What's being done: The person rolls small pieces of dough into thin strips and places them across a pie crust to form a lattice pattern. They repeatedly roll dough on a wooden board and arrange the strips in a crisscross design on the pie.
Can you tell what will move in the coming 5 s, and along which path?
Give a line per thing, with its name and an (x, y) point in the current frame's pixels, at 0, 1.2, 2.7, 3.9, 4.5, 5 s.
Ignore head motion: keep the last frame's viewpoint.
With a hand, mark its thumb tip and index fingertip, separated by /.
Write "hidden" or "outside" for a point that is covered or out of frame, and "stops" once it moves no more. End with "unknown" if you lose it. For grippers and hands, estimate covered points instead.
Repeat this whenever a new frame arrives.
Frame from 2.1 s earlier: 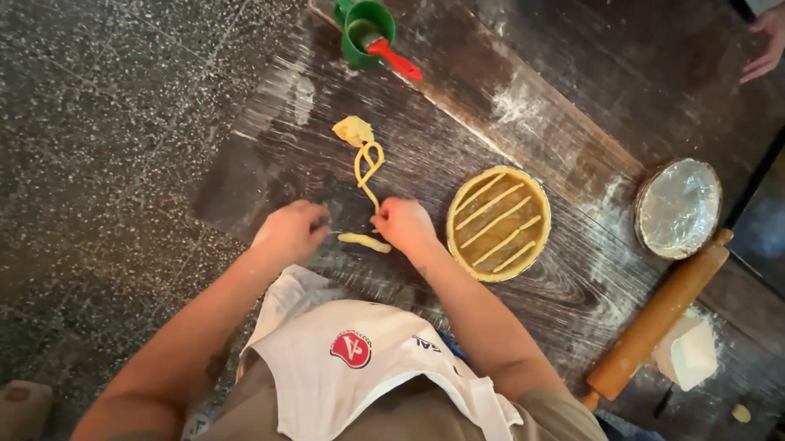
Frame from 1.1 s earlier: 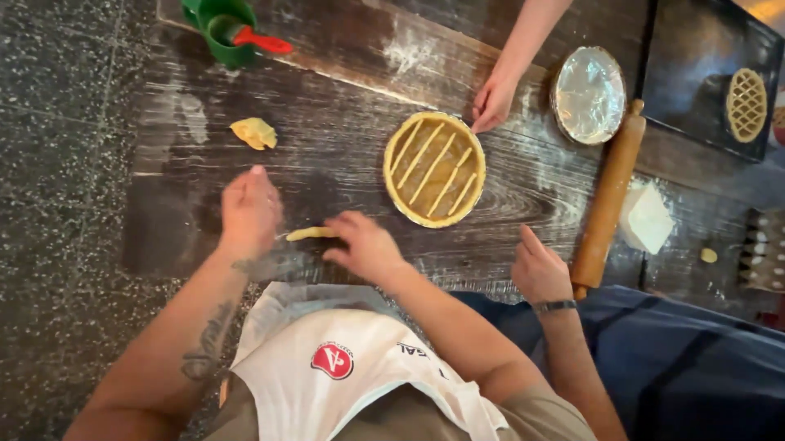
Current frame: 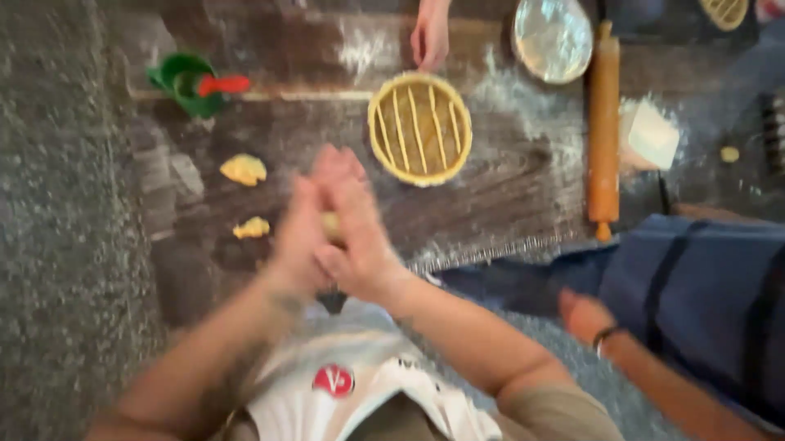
pie in foil tin: (420, 129) (420, 129) (410, 112) (408, 116) (403, 121) (405, 106)
long rolled dough strip: (330, 227) hidden (382, 247) (382, 247) (369, 250) (369, 250)
left hand: (305, 177)/(350, 156) (376, 250)/(367, 246) (398, 270)/(381, 234) (399, 273)/(382, 235) (377, 195)/(356, 165) (359, 135)/(362, 137)
right hand: (327, 239)/(323, 191) (470, 220)/(463, 201) (419, 105)/(438, 82) (466, 117)/(470, 109) (468, 143)/(459, 144) (472, 86)/(453, 103)

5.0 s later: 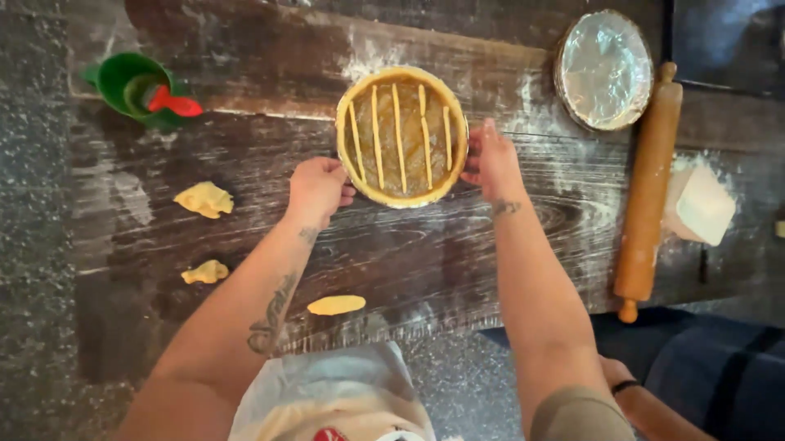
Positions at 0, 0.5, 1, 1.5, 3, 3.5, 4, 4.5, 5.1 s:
long rolled dough strip: (336, 305) (336, 305) (336, 305) (336, 305) (342, 311) (342, 312) (350, 288) (340, 307) (349, 310)
left hand: (342, 164)/(347, 165) (345, 167)/(349, 167) (343, 165)/(348, 167) (342, 167)/(347, 169) (366, 355)/(339, 300) (373, 378)/(345, 320) (366, 330)/(341, 281) (374, 347)/(352, 291) (358, 345)/(342, 298)
right hand: (490, 119)/(465, 134) (486, 117)/(469, 129) (416, 116)/(430, 82) (428, 123)/(447, 92) (352, 344)/(352, 296) (344, 363)/(359, 312) (355, 321)/(363, 275) (343, 328)/(347, 286) (365, 341)/(376, 294)

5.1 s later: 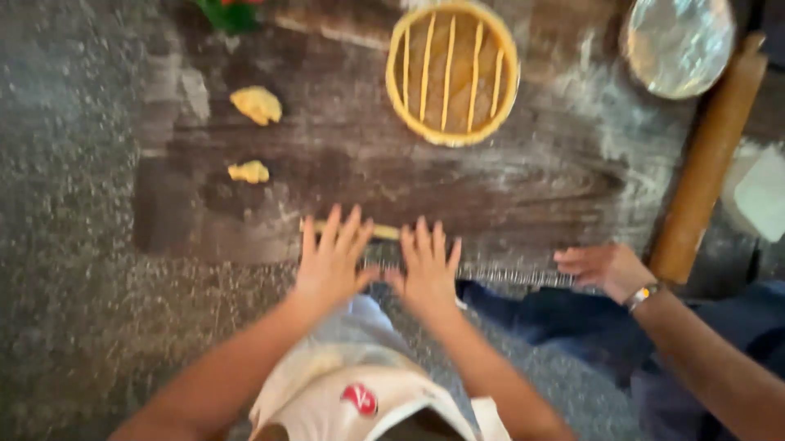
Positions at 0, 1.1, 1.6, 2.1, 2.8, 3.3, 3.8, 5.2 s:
long rolled dough strip: (375, 230) (383, 219) (382, 227) (377, 235) (384, 213) (326, 198) (327, 213) (366, 193)
short dough strip: hidden hidden hidden hidden hidden (447, 209) (456, 190) (471, 158)
left hand: (380, 263)/(371, 216) (397, 254)/(388, 205) (377, 261)/(366, 211) (354, 266)/(343, 216) (407, 262)/(394, 216) (388, 236)/(375, 185) (334, 248)/(319, 203) (346, 244)/(331, 187)
right hand: (387, 263)/(403, 221) (382, 243)/(397, 202) (404, 260)/(430, 217) (421, 262)/(449, 221) (398, 257)/(416, 213) (419, 229)/(449, 192) (411, 229)/(443, 191) (380, 236)/(415, 193)

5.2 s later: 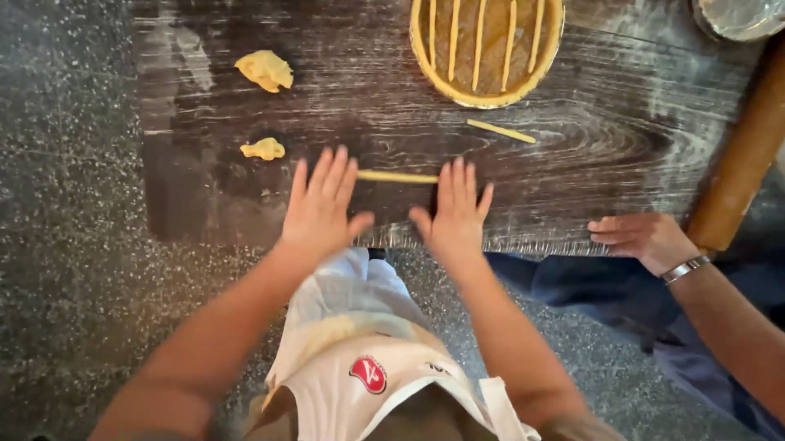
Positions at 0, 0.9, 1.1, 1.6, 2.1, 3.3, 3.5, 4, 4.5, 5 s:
long rolled dough strip: (390, 176) (381, 196) (382, 192) (386, 201) (385, 222) (385, 207) (384, 183) (391, 211) (454, 105) (487, 37)
left hand: (371, 230)/(354, 172) (383, 251)/(367, 195) (382, 238)/(362, 182) (379, 241)/(364, 188) (370, 263)/(352, 208) (386, 261)/(368, 201) (382, 227)/(363, 170) (360, 214)/(356, 204) (408, 138)/(406, 136) (455, 68)/(445, 74)
right hand: (406, 222)/(443, 174) (364, 243)/(382, 191) (369, 232)/(385, 179) (364, 236)/(376, 186) (393, 258)/(413, 208) (367, 259)/(374, 205) (370, 226)/(371, 173) (463, 215)/(467, 206) (523, 88)/(517, 77) outside

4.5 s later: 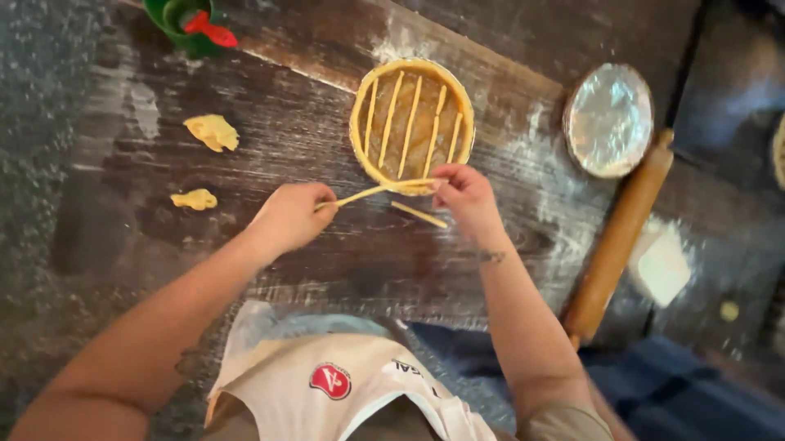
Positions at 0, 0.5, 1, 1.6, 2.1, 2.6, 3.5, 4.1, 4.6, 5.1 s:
long rolled dough strip: (378, 190) (411, 142) (421, 139) (421, 137) (420, 136) (418, 137) (412, 141) stops
left hand: (334, 211)/(334, 207) (379, 164)/(373, 165) (389, 173)/(385, 175) (384, 174)/(389, 181) (383, 175)/(389, 182) (381, 174)/(386, 182) (368, 175)/(367, 179) stops
right hand: (434, 187)/(431, 177) (462, 121)/(461, 115) (462, 110)/(460, 103) (457, 104)/(456, 105) stops

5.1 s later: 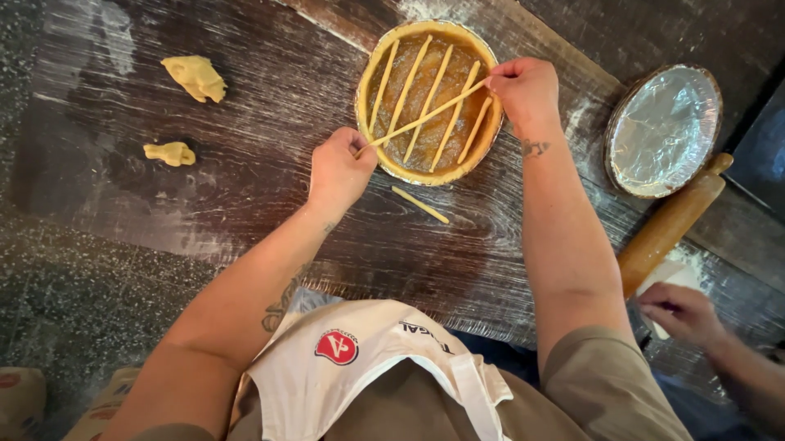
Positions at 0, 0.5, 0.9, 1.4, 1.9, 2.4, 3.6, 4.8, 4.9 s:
long rolled dough strip: (426, 118) (426, 117) (425, 116) (423, 119) (325, 194) (35, 300) outside (398, 128) (407, 112)
left hand: (370, 151)/(366, 155) (369, 153)/(367, 156) (369, 152)/(366, 156) (371, 159)/(372, 160) (252, 221)/(251, 216) outside outside (338, 147)/(340, 146) (353, 137)/(354, 138)
right hand: (486, 79)/(486, 78) (494, 78)/(486, 77) (499, 78)/(489, 72) (490, 91)/(480, 92) (409, 179)/(415, 177) (195, 295)/(193, 301) (90, 415)/(79, 417) (473, 122)/(473, 111) (485, 106)/(485, 97)

